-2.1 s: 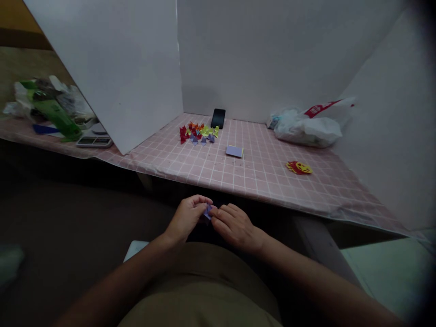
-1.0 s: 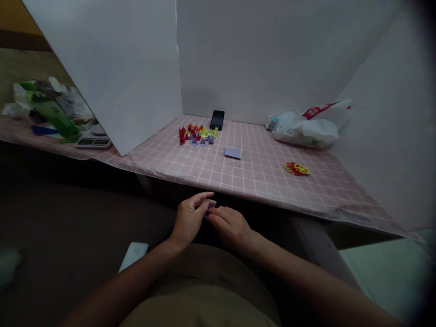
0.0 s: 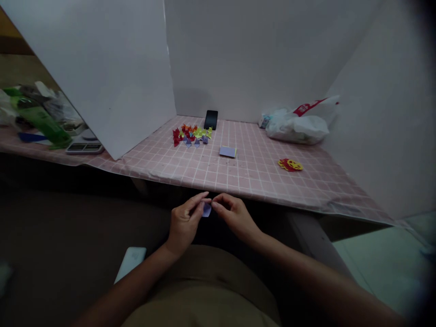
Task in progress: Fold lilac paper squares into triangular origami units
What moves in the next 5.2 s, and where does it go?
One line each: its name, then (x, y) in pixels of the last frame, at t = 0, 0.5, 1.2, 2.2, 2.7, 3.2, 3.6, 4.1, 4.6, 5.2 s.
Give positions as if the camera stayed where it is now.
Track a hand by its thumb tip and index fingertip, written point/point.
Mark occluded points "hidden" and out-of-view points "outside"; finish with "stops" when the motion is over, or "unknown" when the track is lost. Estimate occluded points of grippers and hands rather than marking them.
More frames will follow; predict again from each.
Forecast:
folded lilac paper: (206, 209) (210, 214) (211, 207) (209, 218) (209, 222) (207, 216) (206, 216) (207, 218) stops
left hand: (205, 203)/(208, 193) (210, 206)/(211, 193) (209, 209)/(208, 202) (207, 207)/(205, 210) (210, 215)/(209, 215) (207, 211)/(204, 216) (206, 210)/(205, 215) stops
right hand: (212, 203)/(210, 206) (212, 210)/(212, 220) (211, 207)/(215, 214) (212, 212)/(213, 214) (210, 215)/(211, 216) (211, 207)/(210, 210) (208, 212)/(210, 214) (209, 207)/(211, 215) (206, 213)/(209, 215) (206, 215)/(211, 218)

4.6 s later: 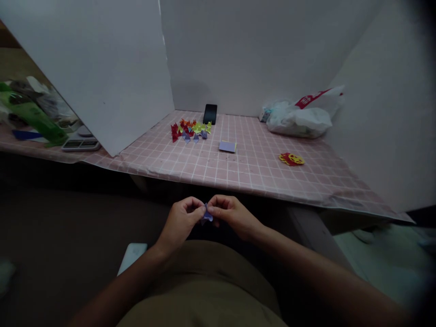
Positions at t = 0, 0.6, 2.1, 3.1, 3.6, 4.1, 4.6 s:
folded lilac paper: (207, 214) (207, 217) (206, 209) (205, 205) (209, 215) (208, 212) (211, 211)
left hand: (208, 207)/(206, 212) (209, 207)/(208, 211) (198, 202)/(200, 204) (198, 203)/(199, 204) (201, 207)/(202, 210) (205, 203)/(207, 204) (209, 206)/(211, 208)
right hand: (206, 209)/(209, 212) (206, 211)/(210, 215) (208, 212)/(210, 205) (212, 207)/(213, 210) (213, 198)/(210, 205) (209, 206)/(212, 210) (210, 203)/(212, 208)

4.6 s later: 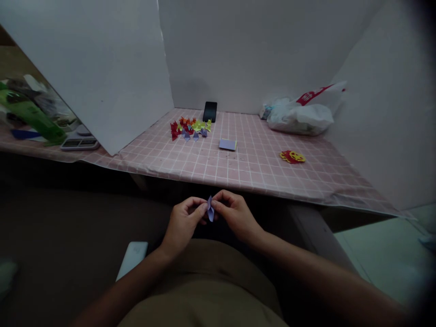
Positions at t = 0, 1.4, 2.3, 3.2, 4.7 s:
folded lilac paper: (211, 210) (209, 213) (208, 221) (207, 211) (205, 209)
left hand: (209, 204)/(210, 206) (208, 204)/(207, 208) (209, 212)/(208, 216) (201, 207)/(202, 211) (205, 202)/(209, 208)
right hand: (210, 202)/(212, 206) (209, 204)/(209, 211) (207, 206)/(211, 214) (207, 211)/(213, 218) (206, 204)/(210, 207)

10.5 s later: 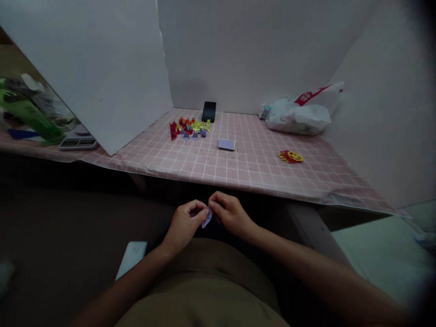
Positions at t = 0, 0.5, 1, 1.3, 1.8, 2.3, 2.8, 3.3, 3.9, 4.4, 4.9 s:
folded lilac paper: (207, 218) (208, 216) (204, 208) (205, 208) (204, 208) (204, 209) stops
left hand: (211, 209)/(210, 216) (213, 211)/(211, 217) (205, 203)/(208, 208) (204, 203)/(209, 205) (203, 204)/(207, 207) (204, 205)/(209, 207) (207, 206)/(208, 207) (208, 209)/(209, 210) (213, 213)/(212, 210) (213, 211)/(212, 209) (211, 206)/(209, 205)

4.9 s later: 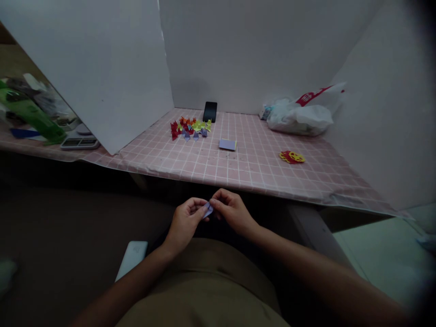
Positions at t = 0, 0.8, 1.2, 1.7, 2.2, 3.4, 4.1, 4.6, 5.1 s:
folded lilac paper: (208, 211) (206, 201) (205, 203) (205, 209) (204, 209) (204, 214) (205, 216) stops
left hand: (211, 206)/(210, 205) (204, 207)/(204, 201) (201, 208)/(205, 208) (207, 206)/(202, 198) (206, 204)/(205, 208) (205, 208)/(205, 214) (206, 211)/(204, 217) (204, 211)/(204, 217) (205, 213)/(202, 221)
right hand: (209, 200)/(214, 205) (212, 206)/(211, 209) (212, 208)/(209, 211) (206, 208)/(212, 205) (206, 205)/(210, 211) (204, 208)/(209, 217) stops

